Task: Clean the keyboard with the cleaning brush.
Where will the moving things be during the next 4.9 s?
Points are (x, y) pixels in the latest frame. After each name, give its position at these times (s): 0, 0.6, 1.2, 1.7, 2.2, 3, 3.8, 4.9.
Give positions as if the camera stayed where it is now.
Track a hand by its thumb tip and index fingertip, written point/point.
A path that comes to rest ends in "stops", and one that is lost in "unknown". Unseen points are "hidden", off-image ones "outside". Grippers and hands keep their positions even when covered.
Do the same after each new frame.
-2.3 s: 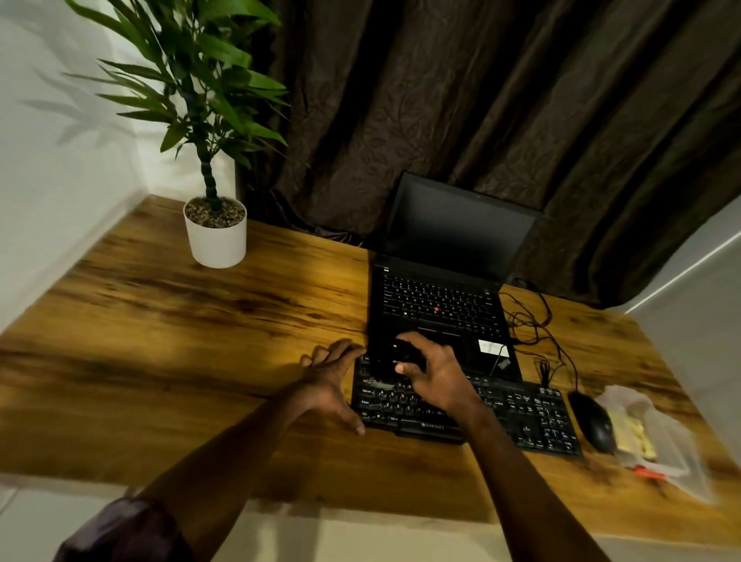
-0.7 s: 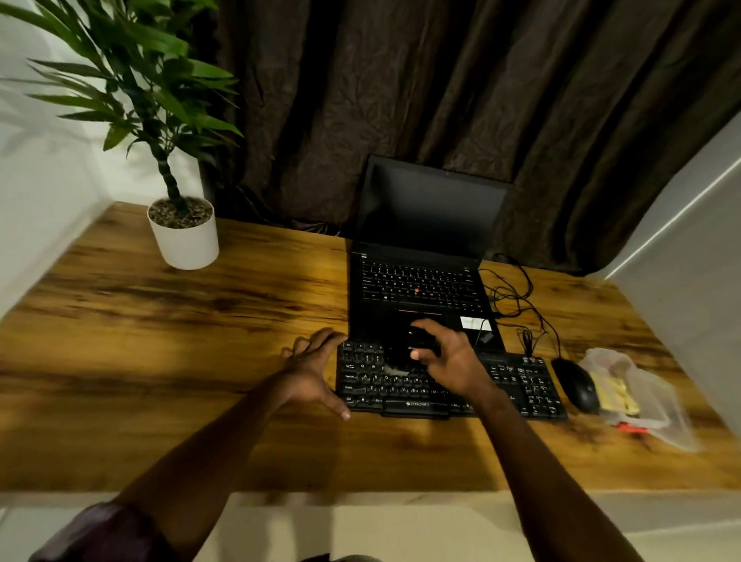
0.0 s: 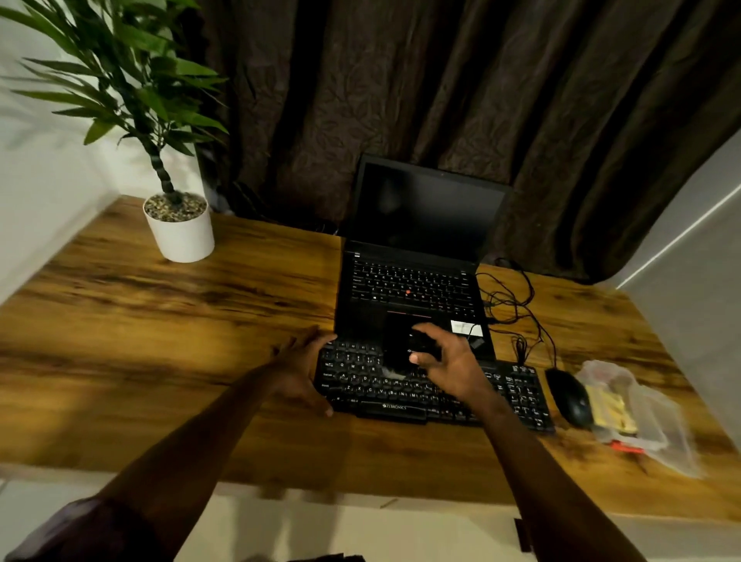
small black cleaning brush: (405, 346) (425, 353) (429, 348) (457, 357) (487, 362) (480, 360) (466, 365) (459, 368)
right hand: (412, 357)/(409, 328) (434, 364)/(428, 334) (437, 357)/(431, 329) (461, 366)/(456, 337) (496, 371)/(492, 344) (490, 368)/(484, 340) (470, 376)/(463, 345) (465, 379)/(457, 349)

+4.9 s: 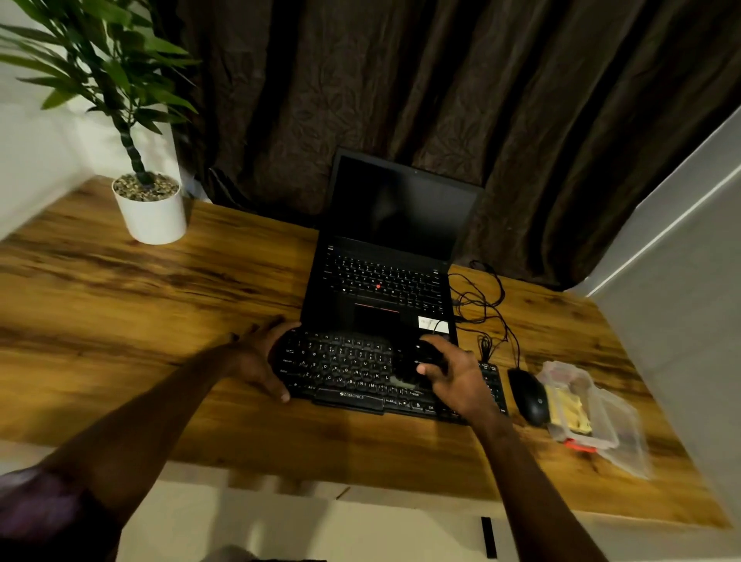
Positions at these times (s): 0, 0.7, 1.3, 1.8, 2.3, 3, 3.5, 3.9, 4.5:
small black cleaning brush: (416, 359) (370, 349) (340, 346) (357, 348) (319, 341) (312, 345) (299, 342) (289, 344) (279, 350)
left hand: (289, 399)/(300, 321) (286, 404)/(297, 323) (289, 401)/(292, 317) stops
right hand: (421, 370)/(415, 340) (375, 360)/(368, 330) (342, 354)/(337, 323) (362, 357)/(358, 327) (324, 347)/(322, 318) (319, 349)/(317, 321) (304, 347)/(301, 320) (294, 348)/(295, 323) (286, 356)/(281, 327)

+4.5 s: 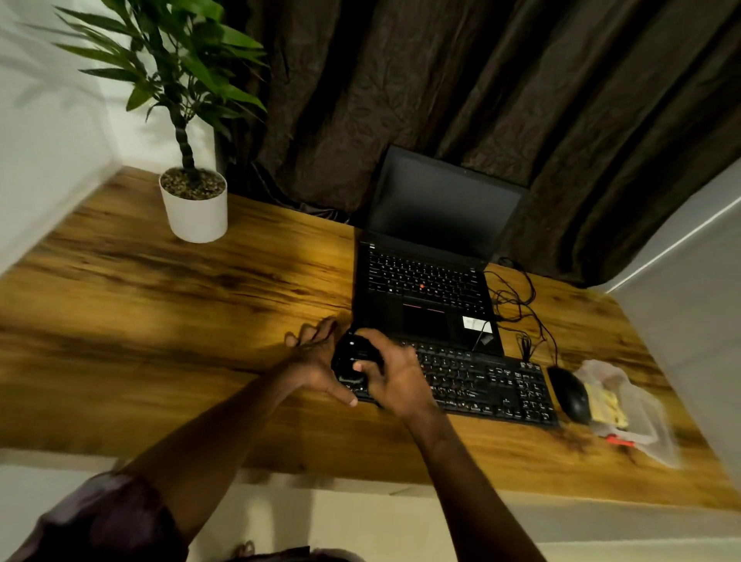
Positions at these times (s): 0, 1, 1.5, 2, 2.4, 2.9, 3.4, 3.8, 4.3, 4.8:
small black cleaning brush: (354, 357) (421, 360) (408, 360) (405, 361) (446, 366) (463, 363) (460, 370) (465, 368) (502, 377) (508, 377)
left hand: (355, 406)/(346, 319) (352, 406)/(350, 317) (352, 407)/(351, 320) (352, 406)/(351, 318) (359, 403)/(347, 334) (364, 401)/(343, 347) (367, 400)/(345, 347) (372, 402)/(346, 347) (368, 399)/(344, 349) (365, 399)/(342, 348)
right hand: (361, 362)/(355, 333) (429, 370)/(427, 342) (419, 370)/(415, 343) (415, 370)/(411, 341) (453, 373)/(451, 346) (470, 372)/(465, 341) (466, 380)/(461, 346) (470, 377)/(465, 345) (508, 385)/(504, 355) (514, 388)/(513, 361)

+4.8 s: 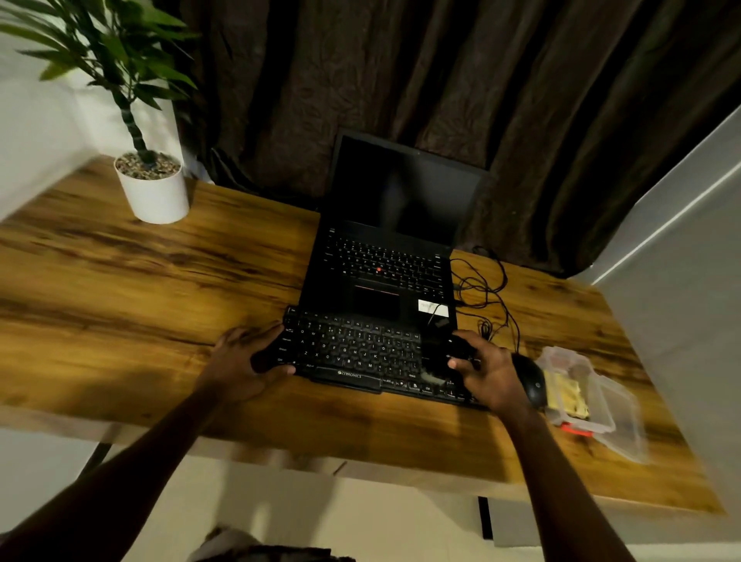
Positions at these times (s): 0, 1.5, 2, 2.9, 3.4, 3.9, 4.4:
small black cleaning brush: (445, 355) (447, 363) (446, 371) (395, 367) (406, 364) (346, 351) (313, 348)
right hand: (450, 366)/(450, 339) (450, 371)/(450, 343) (451, 381)/(450, 353) (395, 377)/(392, 346) (409, 374)/(408, 344) (359, 360)/(351, 335) (321, 356)/(320, 330)

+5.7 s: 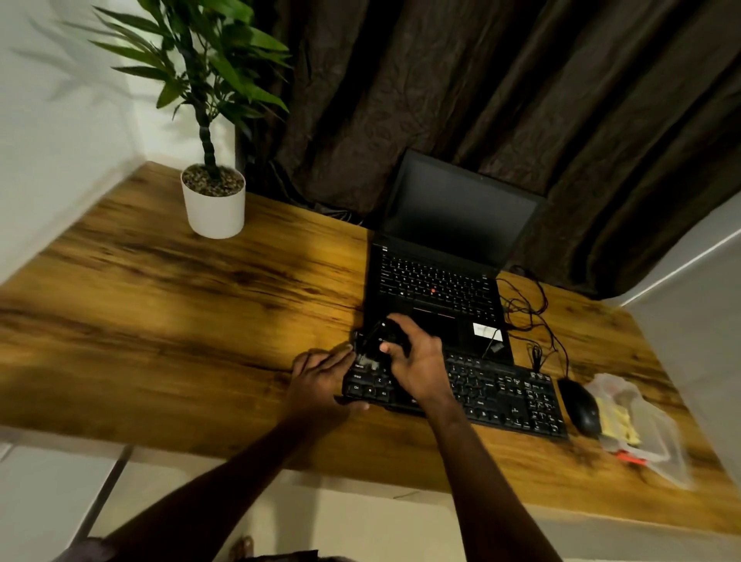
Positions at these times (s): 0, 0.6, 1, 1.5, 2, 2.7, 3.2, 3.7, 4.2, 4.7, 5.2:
small black cleaning brush: (381, 341) (380, 333) (425, 356) (488, 365) (542, 364) (556, 359) (565, 362) (547, 360) (562, 366) (555, 367) (529, 361)
left hand: (372, 403)/(353, 353) (370, 395)/(352, 356) (366, 397)/(351, 351) (431, 414)/(413, 373) (471, 450)/(461, 407) (469, 441)/(464, 402) stops
right hand: (387, 346)/(386, 318) (386, 336)/(383, 310) (431, 363)/(432, 335) (495, 373)/(501, 347) (546, 372)/(548, 347) (560, 364)/(557, 339) (569, 368)/(566, 347) (553, 366)/(549, 343) (563, 374)/(561, 348) (557, 375)/(555, 350) (537, 368)/(532, 342)

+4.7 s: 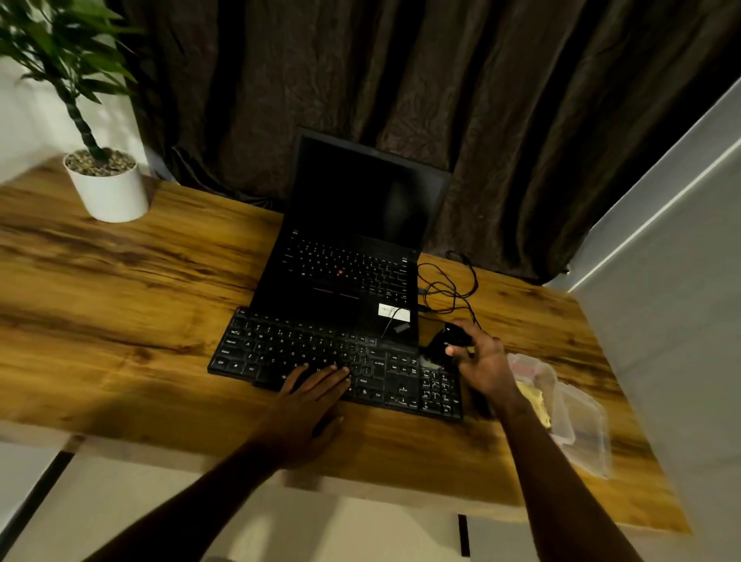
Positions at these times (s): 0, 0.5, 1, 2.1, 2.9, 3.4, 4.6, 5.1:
small black cleaning brush: (446, 343) (417, 337) (406, 336) (443, 346) (450, 347) (449, 352) (457, 351) (470, 358)
right hand: (449, 352)/(443, 325) (425, 345)/(420, 317) (412, 343)/(407, 315) (447, 354)/(442, 327) (454, 356)/(449, 330) (452, 360)/(447, 332) (461, 360)/(456, 335) (476, 367)/(471, 341)

